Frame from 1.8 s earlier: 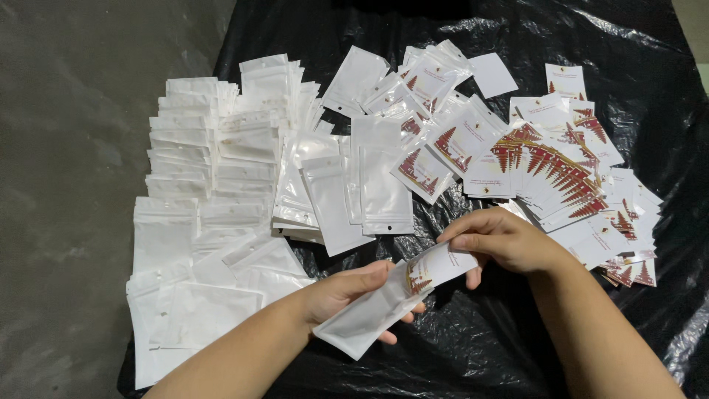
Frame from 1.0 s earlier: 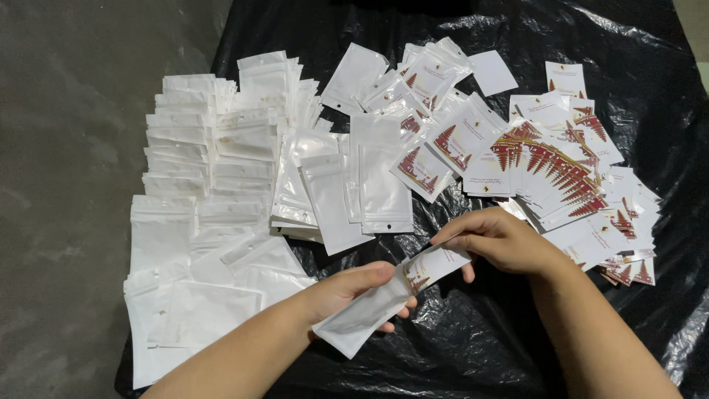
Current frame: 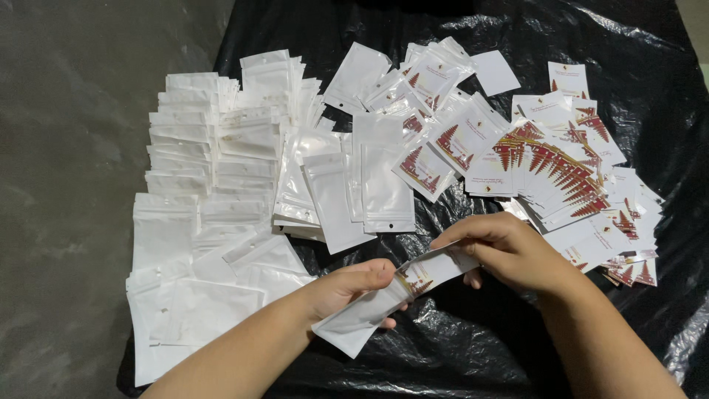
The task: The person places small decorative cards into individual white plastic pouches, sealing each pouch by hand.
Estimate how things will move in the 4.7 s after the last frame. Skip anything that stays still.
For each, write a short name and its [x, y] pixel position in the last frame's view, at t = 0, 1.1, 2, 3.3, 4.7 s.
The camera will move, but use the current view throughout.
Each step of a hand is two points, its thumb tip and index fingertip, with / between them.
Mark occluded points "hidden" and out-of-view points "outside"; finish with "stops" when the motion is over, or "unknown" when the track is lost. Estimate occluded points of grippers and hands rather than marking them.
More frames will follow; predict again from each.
left hand: [392, 276]/[393, 285] [396, 284]/[415, 278] [386, 262]/[427, 282] [386, 262]/[426, 291] [380, 259]/[408, 256]
right hand: [467, 246]/[435, 250] [440, 258]/[430, 263] [441, 244]/[427, 247] [428, 247]/[420, 245] [429, 260]/[434, 260]

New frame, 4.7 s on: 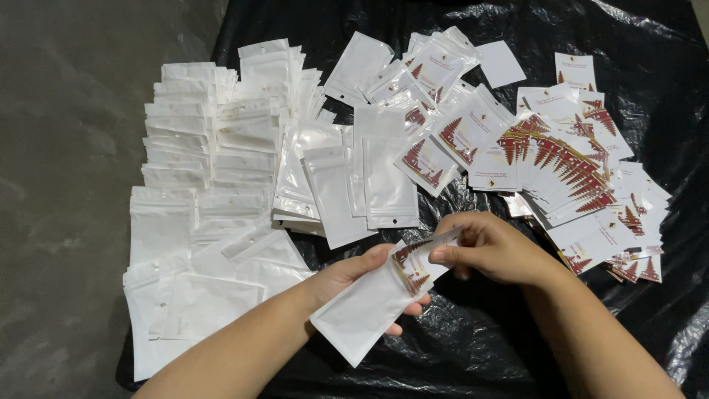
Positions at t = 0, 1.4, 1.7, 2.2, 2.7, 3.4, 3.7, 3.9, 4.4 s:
white plastic zip pouch: [369, 305] [368, 321] [369, 327] [370, 298] [366, 293] [359, 300] [356, 304] [354, 302] [356, 315]
white card with red tree design: [425, 260] [433, 283] [430, 287] [418, 245] [410, 232] [414, 251] [413, 256] [417, 260] [419, 279]
left hand: [382, 256]/[410, 252] [395, 269]/[427, 295] [398, 275]/[428, 302] [376, 252]/[422, 269] [370, 240]/[410, 251] [378, 250]/[415, 275] [377, 250]/[414, 273] [382, 252]/[414, 284] [387, 262]/[424, 292]
right hand: [432, 257]/[437, 256] [430, 274]/[420, 275] [429, 280]/[416, 281] [450, 221]/[439, 215] [429, 239]/[433, 194] [440, 226]/[437, 224] [435, 229]/[432, 227] [444, 244]/[437, 235] [440, 255]/[435, 256]

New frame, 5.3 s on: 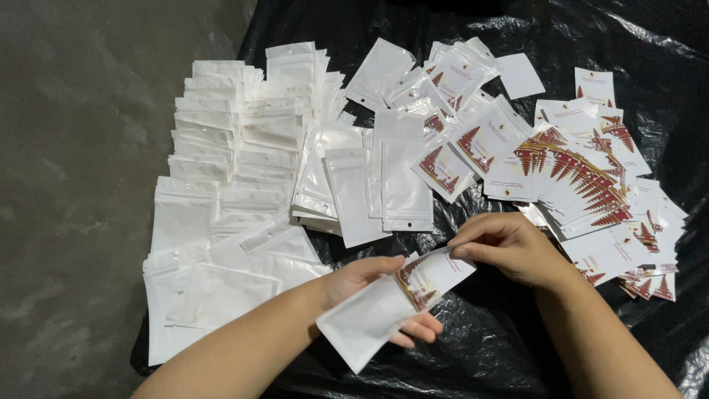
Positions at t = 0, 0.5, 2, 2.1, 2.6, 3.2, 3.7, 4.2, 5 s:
white plastic zip pouch: [374, 315] [369, 305] [336, 262] [322, 254] [336, 246] [321, 294] [312, 295] [331, 293] [332, 234]
white card with red tree design: [434, 276] [429, 271] [400, 275] [389, 284] [393, 282] [393, 311] [387, 315] [398, 312] [380, 282]
left hand: [404, 260]/[438, 310] [401, 251]/[430, 292] [380, 289]/[376, 217] [357, 270]/[369, 221] [349, 316]/[392, 215] [369, 271]/[390, 268] [380, 276]/[396, 284] [379, 286]/[401, 282] [339, 241]/[356, 205]
right hand: [458, 254]/[450, 248] [453, 250]/[445, 245] [416, 276]/[421, 273] [404, 286]/[418, 285] [409, 287]/[422, 286] [405, 307]/[423, 301] [404, 314]/[415, 307] [405, 303]/[400, 297] [394, 282]/[403, 288]

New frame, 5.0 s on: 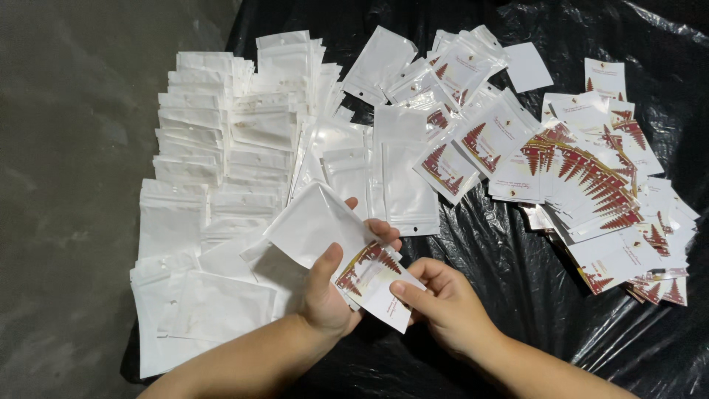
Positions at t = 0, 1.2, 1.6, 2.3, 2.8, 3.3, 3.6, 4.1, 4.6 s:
white plastic zip pouch: [329, 238] [336, 232] [332, 234] [377, 322] [377, 329] [376, 336] [367, 344] [377, 365] [376, 327]
white card with red tree design: [380, 285] [391, 276] [397, 273] [433, 279] [430, 293] [429, 295] [422, 304] [413, 324] [423, 288]
left hand: [336, 248]/[354, 206] [352, 239]/[370, 205] [365, 245]/[356, 202] [392, 250]/[449, 293] [404, 266]/[448, 304] [409, 263]/[452, 303] [428, 311]/[450, 330] [428, 327]/[444, 332] [405, 259]/[440, 280]
right hand: [394, 285]/[404, 291] [409, 280]/[417, 284] [412, 274]/[412, 269] [445, 259]/[435, 267] [442, 265]/[433, 273] [440, 265]/[435, 275] [433, 274]/[422, 282] [423, 294]/[415, 304] [438, 263]/[426, 265]

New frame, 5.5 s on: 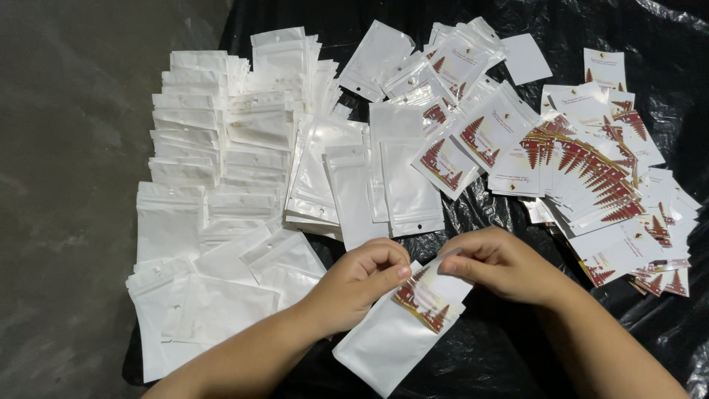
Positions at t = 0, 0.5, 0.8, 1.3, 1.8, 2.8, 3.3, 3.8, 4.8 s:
white plastic zip pouch: [393, 331] [383, 327] [372, 327] [372, 336] [370, 338] [381, 326] [379, 254] [380, 233] [387, 241]
white card with red tree design: [433, 293] [427, 288] [419, 294] [415, 292] [420, 294] [420, 284] [439, 249] stops
left hand: [409, 269]/[405, 280] [403, 272]/[401, 269] [404, 290]/[431, 316] [400, 289]/[435, 313] [420, 291]/[443, 306] [425, 281]/[446, 303] [410, 288]/[430, 276] [377, 239]/[400, 230] [388, 249]/[401, 236]
right hand: [442, 267]/[435, 279] [438, 264]/[425, 268] [431, 266]/[418, 270] [425, 266]/[413, 274] [434, 266]/[426, 275] [428, 278]/[430, 274] [439, 260]/[445, 253] [436, 250]/[429, 225] [431, 250]/[427, 236]

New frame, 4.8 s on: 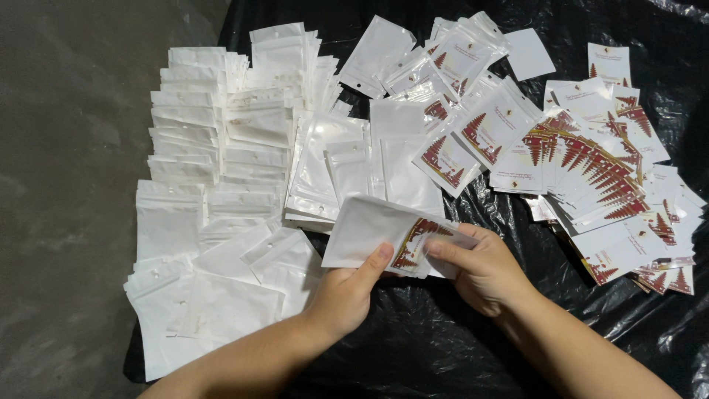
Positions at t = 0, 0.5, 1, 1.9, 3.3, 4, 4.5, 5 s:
white plastic zip pouch: [384, 237] [385, 239] [396, 240] [395, 234] [437, 238] [436, 238] [436, 235] [432, 244]
white card with red tree design: [433, 247] [433, 253] [439, 244] [427, 238] [429, 236] [427, 234] [426, 231] [423, 241]
left hand: [386, 246]/[400, 233] [389, 247]/[405, 233] [409, 265]/[413, 245] [403, 259]/[405, 241] [387, 234]/[392, 212] [385, 233]/[390, 212] [390, 238]/[391, 217] [394, 243]/[396, 231]
right hand: [430, 246]/[426, 233] [425, 255]/[413, 236] [427, 245]/[422, 231] [434, 248]/[422, 225] [432, 238]/[445, 233] [430, 241]/[441, 230] [433, 231]/[431, 217] [433, 257]/[434, 230]

